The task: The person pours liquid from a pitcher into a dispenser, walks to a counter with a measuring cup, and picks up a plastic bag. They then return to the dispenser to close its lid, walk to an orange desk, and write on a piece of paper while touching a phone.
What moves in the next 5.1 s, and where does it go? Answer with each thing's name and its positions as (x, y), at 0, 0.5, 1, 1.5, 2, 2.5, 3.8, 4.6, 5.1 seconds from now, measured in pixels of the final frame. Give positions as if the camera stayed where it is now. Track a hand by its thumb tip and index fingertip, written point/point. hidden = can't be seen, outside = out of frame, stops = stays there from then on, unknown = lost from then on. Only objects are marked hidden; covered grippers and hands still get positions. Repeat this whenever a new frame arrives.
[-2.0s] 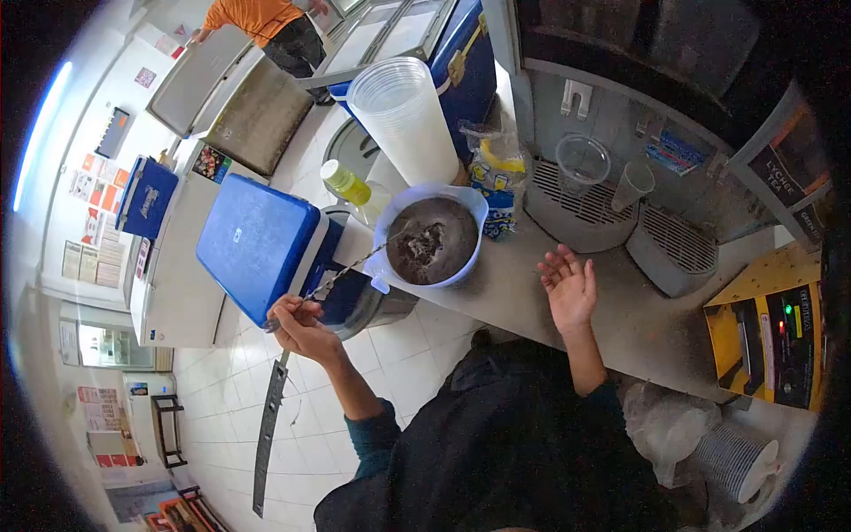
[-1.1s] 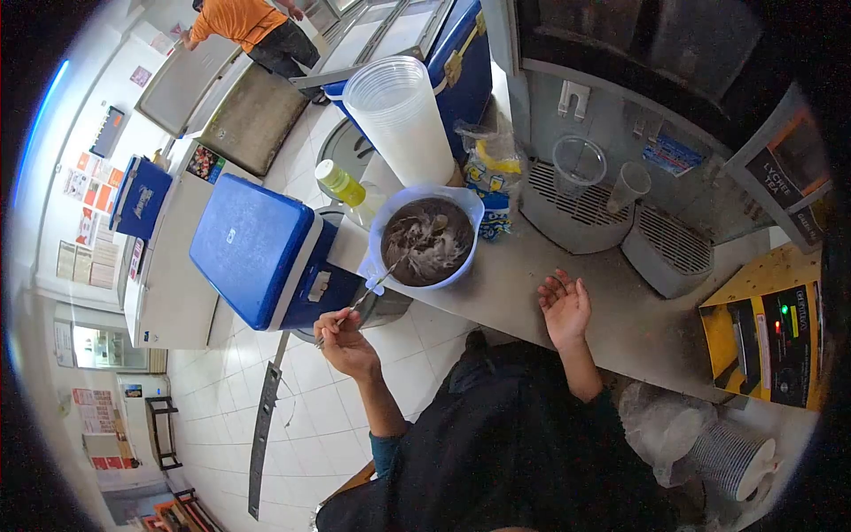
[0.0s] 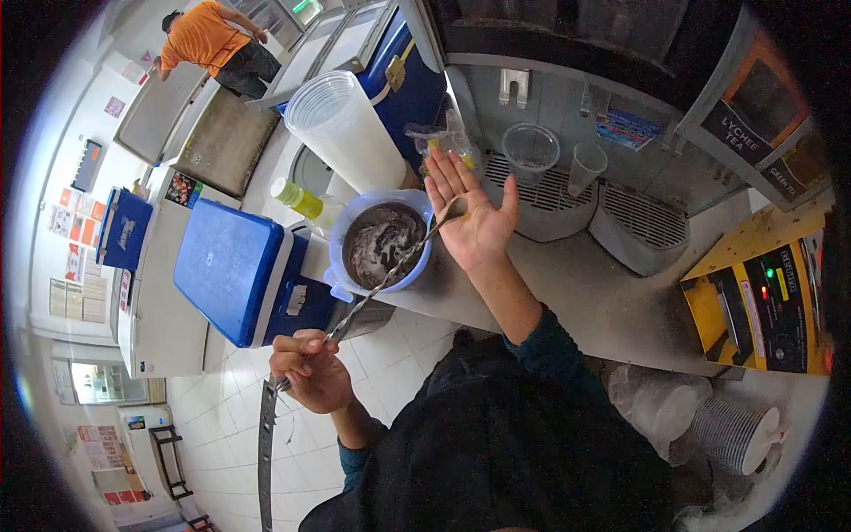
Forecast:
translucent blue plastic pitcher: (382, 245) (382, 245) (382, 245) (382, 245) (382, 245) (382, 245) (381, 243) (387, 243) (401, 247)
long twisted metal spoon: (371, 293) (311, 270) (317, 261) (315, 271) (318, 275) (328, 280) (613, 232) stops
left hand: (291, 377)/(307, 368) (254, 363)/(264, 355) (254, 359)/(263, 353) (260, 360)/(267, 349) (267, 357)/(274, 344) (287, 312)/(298, 298) (324, 277)/(325, 267) (337, 273)/(342, 285) (336, 285)/(351, 307)
right hand: (515, 174)/(451, 150) (569, 207)/(480, 188) (567, 371)/(588, 339) (681, 205)/(644, 176) (628, 226)/(660, 211) (635, 236)/(667, 219) (513, 296)/(508, 298) (347, 487)/(359, 455) (476, 311)/(486, 246)

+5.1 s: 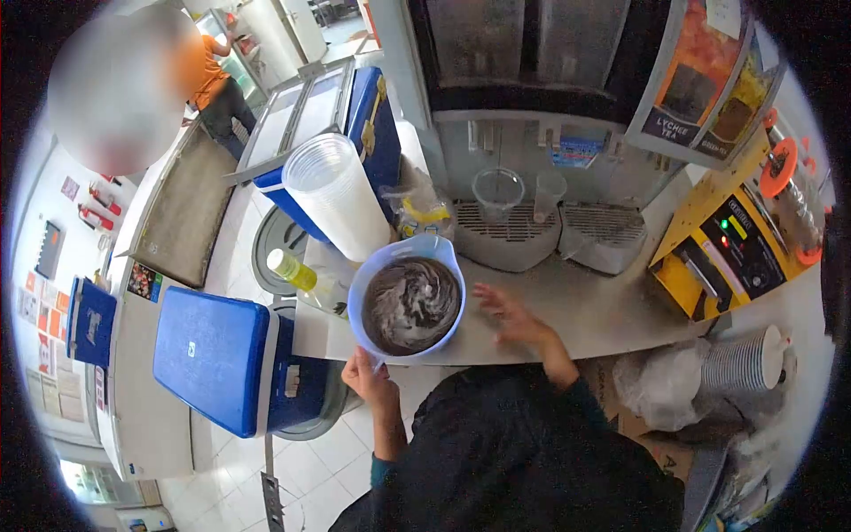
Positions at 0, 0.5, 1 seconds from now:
translucent blue plastic pitcher: (408, 301) (414, 253) (546, 24)
left hand: (354, 348)/(371, 367) (301, 336)/(348, 358) unknown
right hand: (488, 344)/(480, 285) (487, 336)/(466, 258) (644, 167)/(573, 96)

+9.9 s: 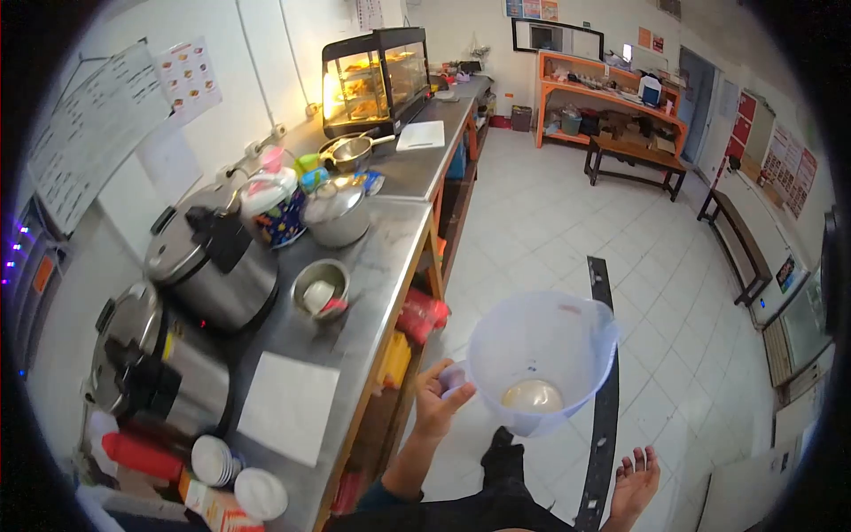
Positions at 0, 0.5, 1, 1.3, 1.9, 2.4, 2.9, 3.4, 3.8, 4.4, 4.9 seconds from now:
translucent blue plastic pitcher: (539, 362) (440, 188) (409, 120) (408, 109) (435, 90) (451, 94) (468, 103) (571, 101) (566, 82) (557, 95) (617, 140)
left hand: (469, 386)/(463, 378) (398, 188)/(413, 197) (402, 118)/(407, 120) (421, 101)/(422, 105) (449, 80)/(448, 82) (453, 83)/(455, 86) (483, 104)/(487, 105) (577, 115)/(581, 116) (567, 93)/(565, 93) (563, 101)/(559, 103) (622, 145)/(622, 147)
right hand: (656, 459)/(649, 446) (542, 181)/(537, 181) (490, 135)/(486, 137) (473, 105)/(470, 107) (481, 126)/(479, 126) (497, 157)/(498, 160) (479, 167)/(480, 170) (463, 185)/(464, 186) (523, 215)/(522, 219) (607, 208)/(612, 217) (656, 181)/(671, 202)

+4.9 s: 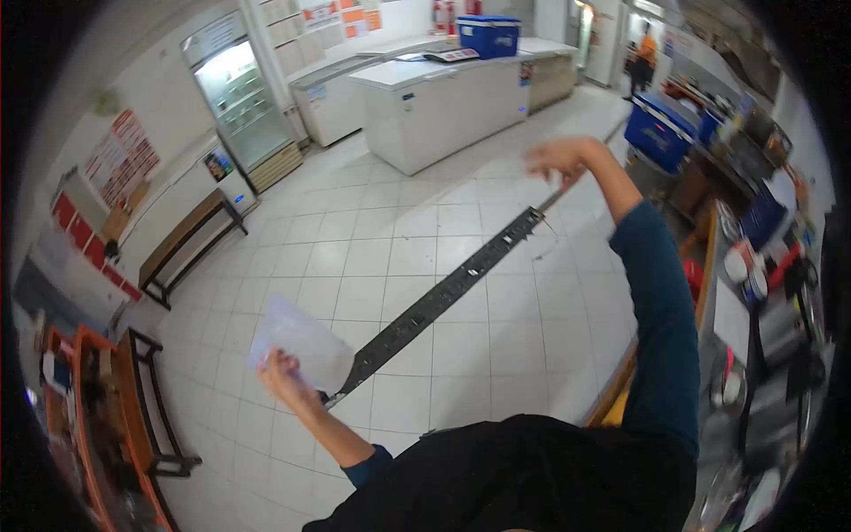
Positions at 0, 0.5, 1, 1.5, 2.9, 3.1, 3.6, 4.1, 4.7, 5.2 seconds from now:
translucent blue plastic pitcher: (300, 346) (491, 176) (606, 119) (633, 111) (739, 148) (740, 153) stops
left hand: (270, 350)/(266, 355) (458, 164)/(457, 171) (589, 121)/(585, 120) (620, 111)/(620, 108) (731, 142)/(729, 141) (733, 150)/(732, 149) (736, 151)/(733, 144) (738, 124)/(737, 115) (711, 113)/(713, 111) (713, 101)/(714, 98)
right hand: (525, 168)/(524, 157) (661, 315)/(664, 321) (620, 338)/(619, 345) (669, 252)/(668, 256) (715, 216)/(713, 220) (736, 207)/(735, 208) (753, 170)/(751, 171) (756, 180)/(754, 181) (763, 171)/(761, 172) (754, 100)/(755, 95)

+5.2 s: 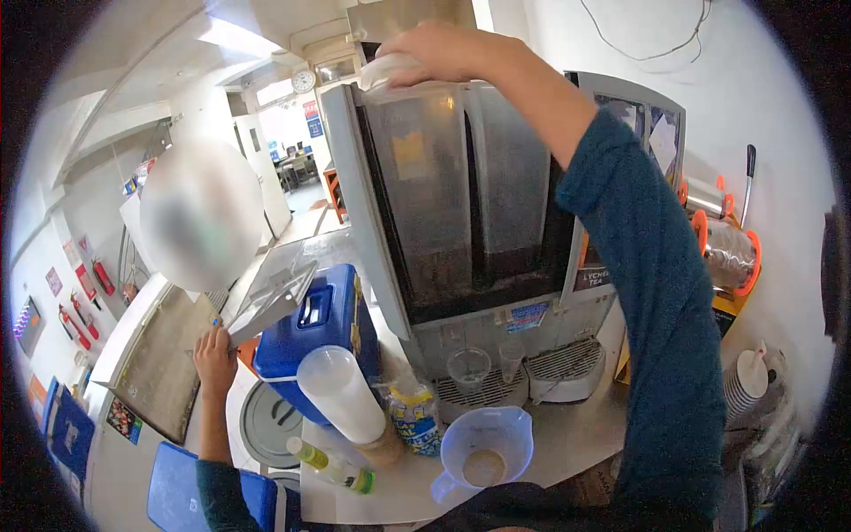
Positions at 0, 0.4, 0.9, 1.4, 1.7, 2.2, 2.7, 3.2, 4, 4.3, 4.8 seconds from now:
Nestea dispenser front panel: (270, 303) (263, 304) (241, 321) (236, 330) (236, 322) (222, 299) (284, 190) (453, 195) (454, 207) (446, 193) (446, 196)
white plastic canister lid: (396, 69) (451, 56) (455, 72) (486, 57) (466, 69) (486, 70) (575, 80) hidden hidden hidden hidden
left hand: (230, 348)/(223, 336) (215, 360)/(209, 353) (212, 358)/(199, 351) (198, 365)/(181, 363) (197, 364)/(180, 361) (159, 348)/(136, 336) (132, 118)/(125, 55) (463, 88)/(443, 57) (475, 166)/(453, 117) (493, 264)/(481, 223) (511, 284)/(504, 244)
right hand: (392, 84)/(377, 48) (490, 41)/(481, 25) (475, 52)/(462, 47) (505, 31)/(497, 27) (473, 45)/(461, 44) (469, 86)/(466, 54) (610, 204)/(569, 129) (538, 317)/(561, 304) (538, 307)/(538, 303) stops

